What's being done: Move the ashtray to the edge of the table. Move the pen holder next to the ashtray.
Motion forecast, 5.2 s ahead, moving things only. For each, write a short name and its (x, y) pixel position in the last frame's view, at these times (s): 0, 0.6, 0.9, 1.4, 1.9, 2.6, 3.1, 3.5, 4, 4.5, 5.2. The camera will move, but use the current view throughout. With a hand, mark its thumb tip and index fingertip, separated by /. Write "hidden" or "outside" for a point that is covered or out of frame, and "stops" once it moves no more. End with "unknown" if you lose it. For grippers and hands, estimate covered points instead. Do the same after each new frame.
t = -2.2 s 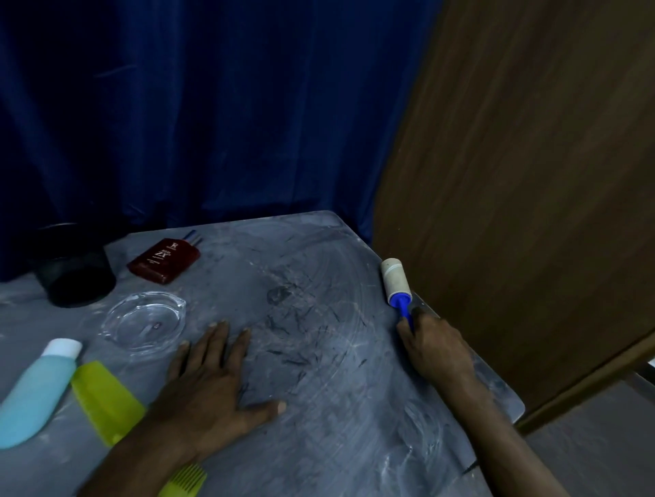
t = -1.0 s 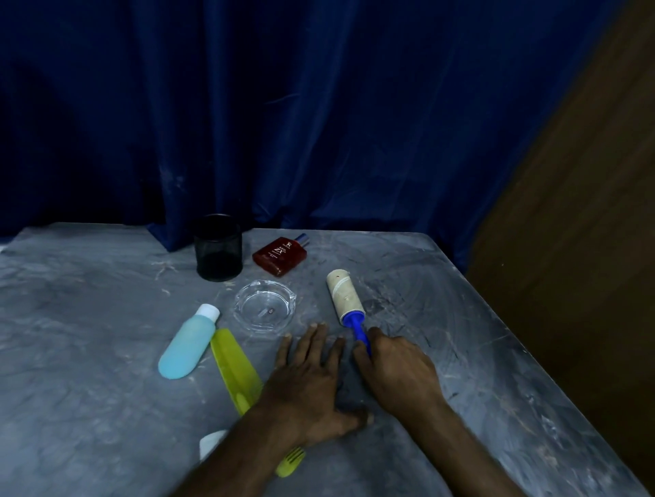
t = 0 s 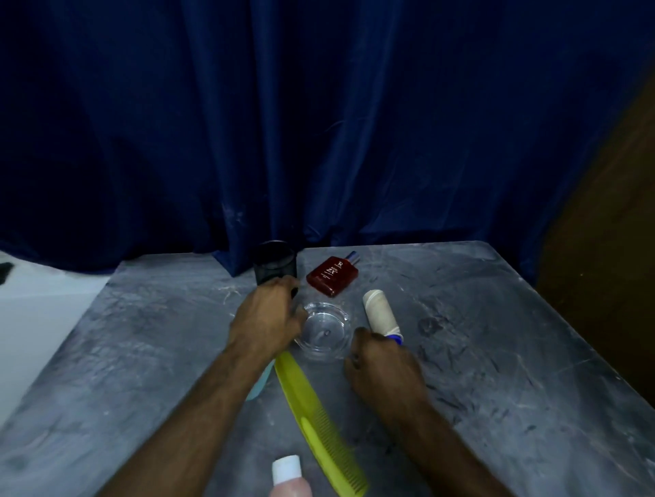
clear glass ashtray: (323, 328) (321, 327) (316, 320) (288, 287) (149, 264) (133, 332) (126, 332) (131, 327) stops
black mesh pen holder: (275, 262) (275, 262) (275, 262) (275, 262) (275, 262) (275, 262) (275, 262) (275, 262) (273, 268) (235, 263) (96, 386)
left hand: (304, 308)/(297, 286) (303, 320)/(305, 319) (295, 311)/(299, 306) (261, 275)/(265, 273) (114, 258)/(108, 261) (102, 339)/(98, 338) (98, 329)/(94, 331) (222, 273)/(222, 257) (274, 284)/(255, 258) (235, 284)/(212, 249) (101, 418)/(71, 379)
right hand: (351, 349)/(359, 343) (345, 342)/(354, 347) (340, 331)/(348, 342) (311, 284)/(324, 304) (186, 258)/(194, 270) (157, 318)/(164, 324) (149, 308)/(165, 325) (284, 256)/(292, 246) (274, 282)/(287, 260) (240, 281)/(254, 257) (118, 397)/(125, 362)

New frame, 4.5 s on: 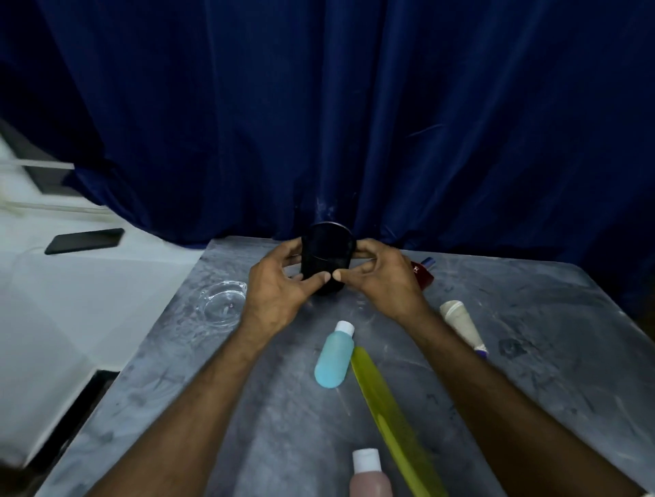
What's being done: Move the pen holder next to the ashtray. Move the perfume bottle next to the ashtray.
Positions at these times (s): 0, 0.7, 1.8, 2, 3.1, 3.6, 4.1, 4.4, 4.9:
black mesh pen holder: (327, 256) (207, 350) (197, 348) stops
red perfume bottle: (421, 275) (421, 275) (421, 275) (417, 274) (316, 268) (285, 280) stops
left hand: (326, 276)/(307, 241) (209, 378)/(189, 340) (387, 292)/(379, 256) (430, 288)/(403, 252) (323, 288)/(301, 257) (272, 317)/(271, 274) (275, 319)/(267, 277) (277, 321)/(272, 279) (331, 347)/(320, 323)
right hand: (333, 275)/(345, 253) (224, 363)/(229, 332) (432, 267)/(433, 263) (433, 268)/(439, 270) (317, 275)/(324, 260) (286, 284)/(287, 259) (287, 289)/(288, 263) (287, 292)/(288, 265) (364, 298)/(361, 291)

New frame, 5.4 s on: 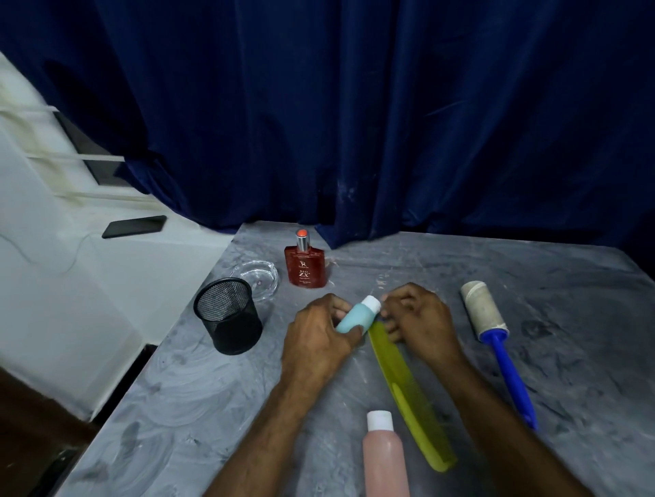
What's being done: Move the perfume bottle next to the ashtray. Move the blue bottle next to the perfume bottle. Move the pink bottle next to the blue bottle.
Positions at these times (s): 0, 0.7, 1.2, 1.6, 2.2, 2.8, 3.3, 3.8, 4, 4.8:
light blue bottle with white cap: (357, 319) (329, 290) (296, 283) stops
pink bottle with white cap: (385, 460) (385, 460) (385, 460) (385, 460) (385, 460) (385, 460) (388, 473) (331, 371) (308, 335) (286, 313)
left hand: (363, 327)/(351, 313) (319, 316)/(313, 283) (307, 310)/(286, 269) (315, 315)/(292, 276) (316, 321)/(292, 279) (340, 419)/(345, 394) (391, 463)/(382, 452) (305, 383)/(317, 373) (298, 357)/(279, 323) (299, 345)/(269, 302)
right hand: (386, 300)/(387, 308) (330, 305)/(333, 294) (296, 293)/(302, 278) (299, 299)/(306, 283) (300, 300)/(309, 282) (405, 413)/(402, 393) outside/(415, 490) (348, 373)/(349, 380) (314, 353)/(331, 328) (289, 327)/(292, 303)

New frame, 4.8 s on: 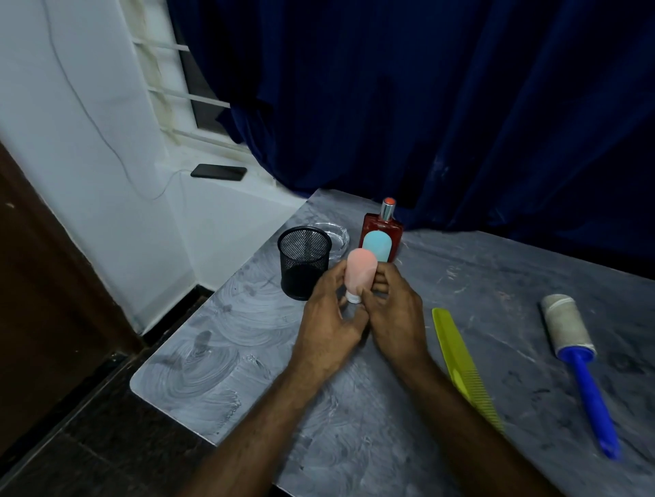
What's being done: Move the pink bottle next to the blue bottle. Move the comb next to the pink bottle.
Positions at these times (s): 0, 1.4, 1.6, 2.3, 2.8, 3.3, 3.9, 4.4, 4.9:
yellow-green comb: (464, 371) (464, 371) (464, 371) (464, 371) (464, 371) (468, 376) (448, 306) (409, 295) (406, 297)
left hand: (372, 302)/(349, 257) (365, 313)/(343, 264) (365, 313)/(344, 265) (366, 315)/(346, 267) (370, 349)/(354, 297) (446, 383)/(439, 332) (441, 348)/(427, 304) (416, 335)/(402, 307) (411, 336)/(394, 306)
right hand: (361, 286)/(369, 264) (379, 271)/(397, 246) (368, 269)/(386, 247) (366, 269)/(380, 252) (459, 330)/(468, 320) (449, 372)/(478, 355) (444, 303)/(454, 290) (408, 292)/(420, 277) (404, 291)/(418, 276)

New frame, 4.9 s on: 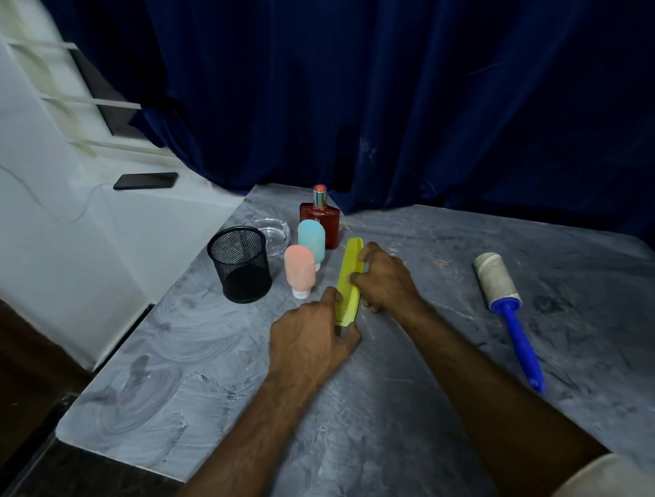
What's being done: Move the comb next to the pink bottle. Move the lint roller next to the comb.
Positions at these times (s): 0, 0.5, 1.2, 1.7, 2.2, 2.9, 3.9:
lint roller with blue handle: (507, 307) (507, 307) (507, 307) (512, 309) (410, 271) (395, 284) (394, 285)
left hand: (356, 318)/(338, 292) (356, 318)/(340, 290) (521, 344)/(502, 328) (512, 342)/(524, 331) (417, 307)/(410, 286) (398, 312)/(395, 294) (399, 311)/(388, 291)
right hand: (349, 275)/(360, 258) (348, 274)/(362, 257) (535, 340)/(558, 351) (520, 332)/(518, 343) (413, 294)/(412, 306) (396, 297)/(396, 316) (405, 294)/(407, 310)

